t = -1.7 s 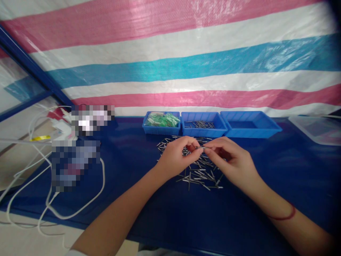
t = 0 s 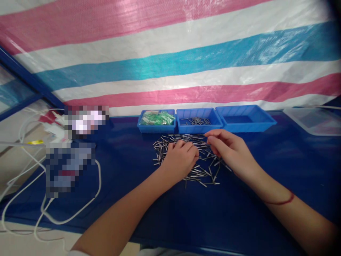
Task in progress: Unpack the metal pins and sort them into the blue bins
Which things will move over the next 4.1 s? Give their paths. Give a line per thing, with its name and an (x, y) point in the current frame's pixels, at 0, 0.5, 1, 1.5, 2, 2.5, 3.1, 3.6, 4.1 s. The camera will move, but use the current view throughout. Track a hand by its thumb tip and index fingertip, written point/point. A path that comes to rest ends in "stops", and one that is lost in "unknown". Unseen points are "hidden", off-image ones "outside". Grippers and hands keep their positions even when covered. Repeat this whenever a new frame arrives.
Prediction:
left hand: (198, 157)/(195, 156) (196, 149)/(197, 149) (197, 148)/(196, 147) (196, 148)/(197, 146) (199, 151)/(202, 153) (194, 146)/(196, 140) (195, 157)/(196, 154) (196, 156)/(194, 156) (195, 147)/(196, 147)
right hand: (207, 137)/(204, 137) (197, 146)/(197, 153) (196, 147)/(197, 156) (198, 146)/(199, 145) (201, 151)/(205, 152) (204, 146)/(200, 144) (210, 135)/(208, 122) (202, 147)/(198, 138) (194, 151)/(189, 152)

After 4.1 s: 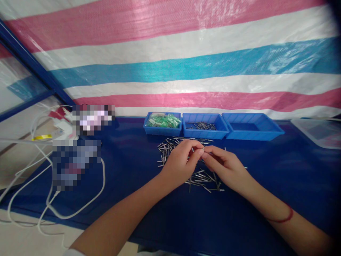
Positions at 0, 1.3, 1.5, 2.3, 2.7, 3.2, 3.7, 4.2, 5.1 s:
metal pin: (204, 149) (207, 150) (208, 150) (216, 124) hidden hidden hidden hidden hidden
metal pin: hidden hidden hidden hidden hidden (202, 149) (202, 148) (203, 148) (206, 125)
left hand: (202, 151)/(203, 150) (203, 152)/(204, 157) (207, 157)/(207, 164) (197, 150)/(199, 148) (207, 164)/(206, 164) (200, 152)/(202, 152) (200, 151)/(201, 151) (200, 151)/(201, 150) (184, 139)/(186, 132)
right hand: (201, 155)/(195, 156) (208, 155)/(209, 153) (210, 156)/(209, 153) (218, 125)/(215, 128) (216, 139)/(214, 136) (204, 152)/(198, 156) (202, 153)/(196, 155) (204, 152)/(203, 152) (210, 126)/(209, 129)

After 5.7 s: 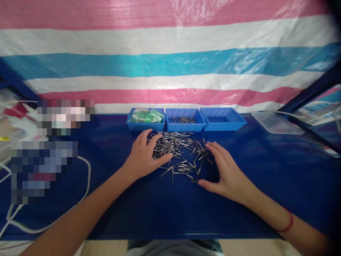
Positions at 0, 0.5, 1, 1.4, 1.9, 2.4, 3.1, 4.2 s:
left hand: (169, 155)/(162, 136) (171, 167)/(167, 141) (179, 154)/(178, 144) (173, 153)/(176, 148) (174, 154)/(178, 152) (174, 155)/(179, 154) (174, 156)/(179, 155) (179, 158)/(182, 156)
right hand: (199, 179)/(205, 145) (184, 170)/(184, 138) (193, 151)/(193, 151) (189, 151)/(188, 153) (187, 152)/(185, 154) (188, 153)/(187, 154) (190, 152)/(189, 154) (182, 157)/(179, 159)

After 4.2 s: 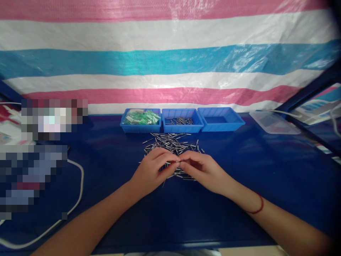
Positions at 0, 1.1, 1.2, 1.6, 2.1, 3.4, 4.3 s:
metal pin: (179, 162) (190, 127) (185, 117) hidden hidden hidden hidden
metal pin: hidden hidden hidden hidden hidden (181, 156) (193, 130)
left hand: (177, 165)/(179, 163) (177, 167)/(180, 154) (176, 166)/(180, 155) (178, 168)/(181, 164) (192, 154)/(189, 153) (177, 159)/(180, 158) (174, 156)/(178, 146)
right hand: (180, 164)/(176, 166) (190, 130)/(188, 127) (187, 119)/(185, 116) (199, 129)/(194, 126) (204, 137)/(198, 136) (183, 160)/(180, 161) (194, 133)/(193, 132)

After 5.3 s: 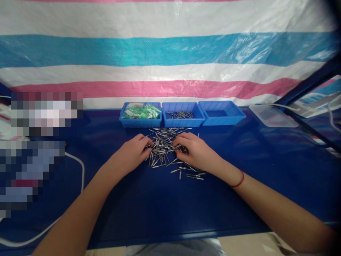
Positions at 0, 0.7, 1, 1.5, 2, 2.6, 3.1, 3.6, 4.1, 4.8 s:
pile of metal pins: (167, 148) (174, 149) (175, 149) (176, 149) (176, 147) (176, 144) (175, 143) (175, 144) (175, 144) (185, 149)
left hand: (151, 149)/(153, 147) (155, 156)/(154, 139) (155, 178)/(156, 137) (170, 171)/(170, 136) (174, 152)/(177, 141) (174, 149)/(164, 129) (175, 149)/(166, 129) (172, 143)/(161, 128) (173, 144)/(167, 131) (189, 174)/(184, 136)
right hand: (178, 150)/(173, 148) (195, 147)/(190, 134) (205, 202)/(206, 152) (182, 174)/(185, 133) (178, 150)/(174, 144) (177, 146)/(182, 131) (177, 146)/(182, 132) (178, 145)/(185, 129) (178, 147)/(182, 133) (192, 179)/(195, 139)

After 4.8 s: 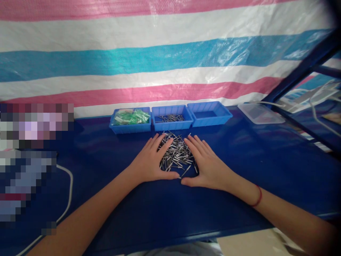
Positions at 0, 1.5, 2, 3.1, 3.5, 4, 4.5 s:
pile of metal pins: (175, 153) (169, 154) (167, 149) (168, 149) (171, 149) (172, 147) (171, 145)
left hand: (178, 178)/(173, 140) (174, 185)/(171, 140) (171, 158)/(170, 138) (175, 164)/(167, 132) (176, 181)/(170, 140) (174, 167)/(170, 139) (174, 160)/(172, 135)
right hand: (182, 183)/(184, 142) (179, 151)/(175, 141) (172, 161)/(167, 143) (174, 133)/(170, 135) (185, 132)/(180, 135) (184, 159)/(181, 141) (178, 147)/(177, 140)

